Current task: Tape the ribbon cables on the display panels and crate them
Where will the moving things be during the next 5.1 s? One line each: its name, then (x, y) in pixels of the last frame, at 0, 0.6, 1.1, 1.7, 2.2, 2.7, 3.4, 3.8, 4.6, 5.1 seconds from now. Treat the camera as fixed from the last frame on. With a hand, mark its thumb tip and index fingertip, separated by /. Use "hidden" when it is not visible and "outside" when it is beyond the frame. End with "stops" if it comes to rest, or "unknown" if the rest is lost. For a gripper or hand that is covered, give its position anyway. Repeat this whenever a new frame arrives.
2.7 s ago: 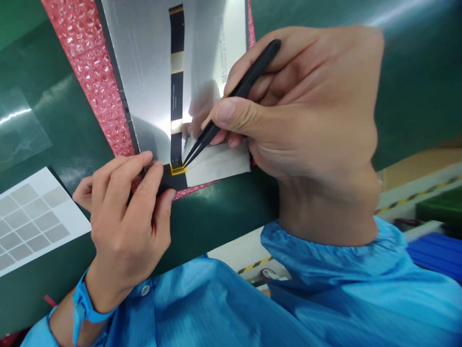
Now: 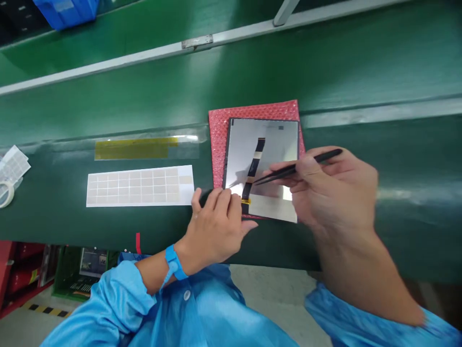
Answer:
black tweezers: (297, 168) (217, 146) (212, 151) (251, 139) (315, 172) (312, 172) (301, 175) stops
small grey tape piece: (186, 179) (186, 179) (186, 179) (219, 171) (273, 198) (270, 197) (259, 200) stops
left hand: (249, 217)/(237, 196) (188, 190)/(183, 171) (191, 194)/(185, 169) (188, 189)/(187, 168) (238, 204)/(244, 195) (238, 205)/(243, 196) (238, 207)/(249, 197) (238, 207)/(252, 199) (238, 206)/(251, 198) (243, 211)/(254, 204)
right hand: (292, 156)/(302, 162) (198, 154)/(209, 152) (198, 156)/(204, 155) (237, 137)/(243, 145) (296, 166)/(307, 173) (288, 163)/(301, 174) (276, 172)/(288, 177) (278, 176)/(288, 176) stops

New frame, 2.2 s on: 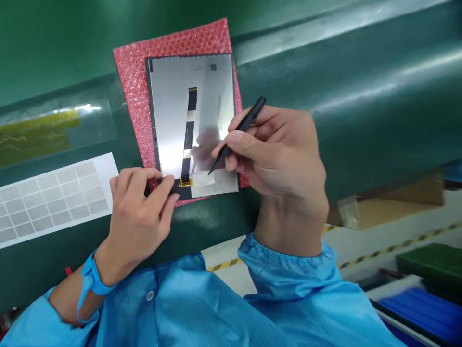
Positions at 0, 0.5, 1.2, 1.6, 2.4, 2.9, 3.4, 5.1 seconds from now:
black tweezers: (237, 135) (234, 135) (225, 140) (225, 140) (226, 140) (226, 140) (244, 133) hidden
display panel on pink bubble wrap: (194, 125) (194, 125) (194, 125) (194, 125) (194, 125) (194, 125) (194, 125) (145, 152)
small grey tape piece: (202, 178) (199, 178) (191, 182) (191, 182) (191, 182) (191, 183) (196, 182) (130, 234)
left hand: (172, 191)/(176, 179) (173, 192)/(175, 180) (172, 194)/(180, 181) (172, 196)/(183, 183) (173, 194)/(182, 182) (179, 197)/(187, 187) (180, 202)/(184, 182) (128, 160)/(82, 223)
right hand: (218, 132)/(229, 136) (208, 130)/(225, 140) (200, 141)/(213, 147) (204, 145)/(212, 145) (205, 145)/(213, 145) (204, 145)/(214, 144) (220, 140)/(227, 142) unknown

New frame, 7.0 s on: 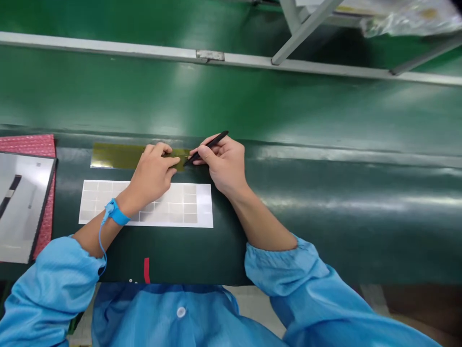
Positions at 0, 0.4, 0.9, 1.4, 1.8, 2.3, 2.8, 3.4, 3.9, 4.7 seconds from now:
black tweezers: (207, 147) (207, 146) (205, 147) (240, 141) (239, 148) (235, 147) (232, 144) (223, 144) stops
small yellow tape piece: hidden hidden (181, 168) (208, 160) (214, 162) (210, 162) (207, 158) (201, 158) stops
left hand: (172, 168)/(179, 167) (169, 166)/(180, 167) (168, 165)/(180, 168) (163, 163)/(174, 164) (198, 230)/(204, 229) (203, 241)/(196, 241) (209, 233)/(202, 236) (206, 230)/(202, 235) (205, 231)/(202, 236) (205, 232)/(200, 233)
right hand: (195, 146)/(201, 148) (194, 143)/(200, 147) (192, 142)/(199, 147) (232, 133)/(230, 141) (242, 138)/(234, 145) (231, 139)/(229, 145) (228, 132)/(226, 141) (220, 132)/(217, 139) stops

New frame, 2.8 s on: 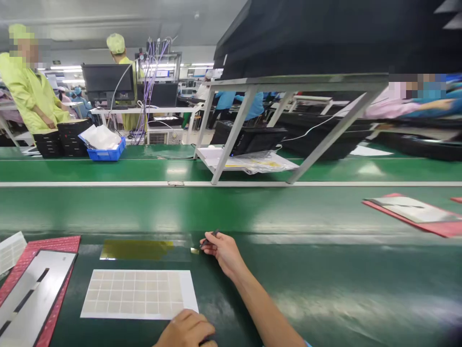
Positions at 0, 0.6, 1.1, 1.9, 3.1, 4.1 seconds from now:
left hand: (214, 344)/outside (209, 337)/(206, 346) (208, 338)/outside (210, 342)/(206, 345) (205, 335)/(213, 332) (204, 334)/(213, 332)
right hand: (201, 232)/(205, 238) (202, 230)/(202, 235) (202, 230)/(201, 233) (203, 229)/(201, 233) (202, 228)/(201, 232) (201, 227)/(199, 229)

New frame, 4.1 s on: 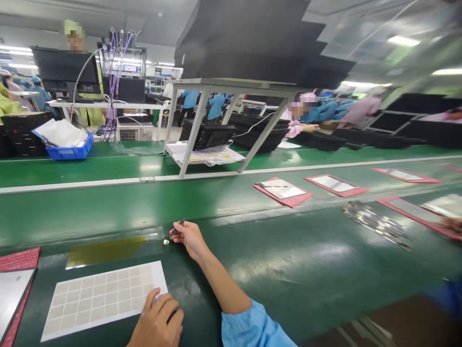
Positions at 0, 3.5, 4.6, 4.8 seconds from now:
black tweezers: (176, 229) (309, 237) (251, 271) (247, 271)
display panel on pink bubble wrap: (282, 189) (234, 231) (225, 259) (225, 259)
small yellow tape piece: (166, 242) hidden (226, 289) (223, 294)
left hand: (176, 322)/(184, 317) (219, 237)/(208, 238) (204, 318)/(203, 287) (209, 314)/(205, 284)
right hand: (172, 222)/(171, 223) (304, 230)/(309, 228) (244, 263)/(246, 266) (239, 265)/(244, 269)

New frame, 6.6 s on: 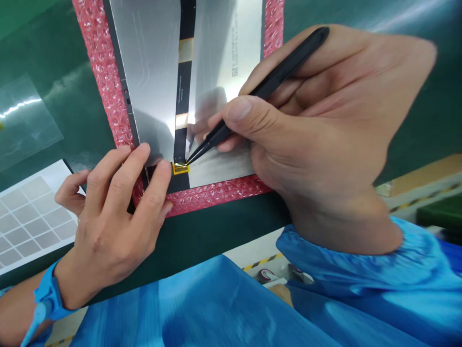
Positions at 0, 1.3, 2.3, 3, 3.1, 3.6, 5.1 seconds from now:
black tweezers: (257, 94) (276, 91) (104, 145) (57, 207) (60, 205) (45, 218) (225, 92)
small yellow tape piece: (181, 168) (171, 163) (171, 163) hidden hidden hidden hidden
small grey tape piece: hidden hidden hidden (85, 225) (85, 225) (69, 232) (180, 168)
left hand: (156, 204)/(177, 167) (156, 199)/(182, 172) (75, 227)/(57, 194) (59, 224)/(65, 194) (60, 224)/(66, 194) (56, 224)/(63, 193) (150, 201)/(161, 184)
right hand: (204, 103)/(230, 104) (241, 74)/(270, 94) (64, 152)/(120, 131) (23, 213)/(69, 192) (28, 210)/(69, 191) outside/(62, 194) (191, 91)/(211, 89)

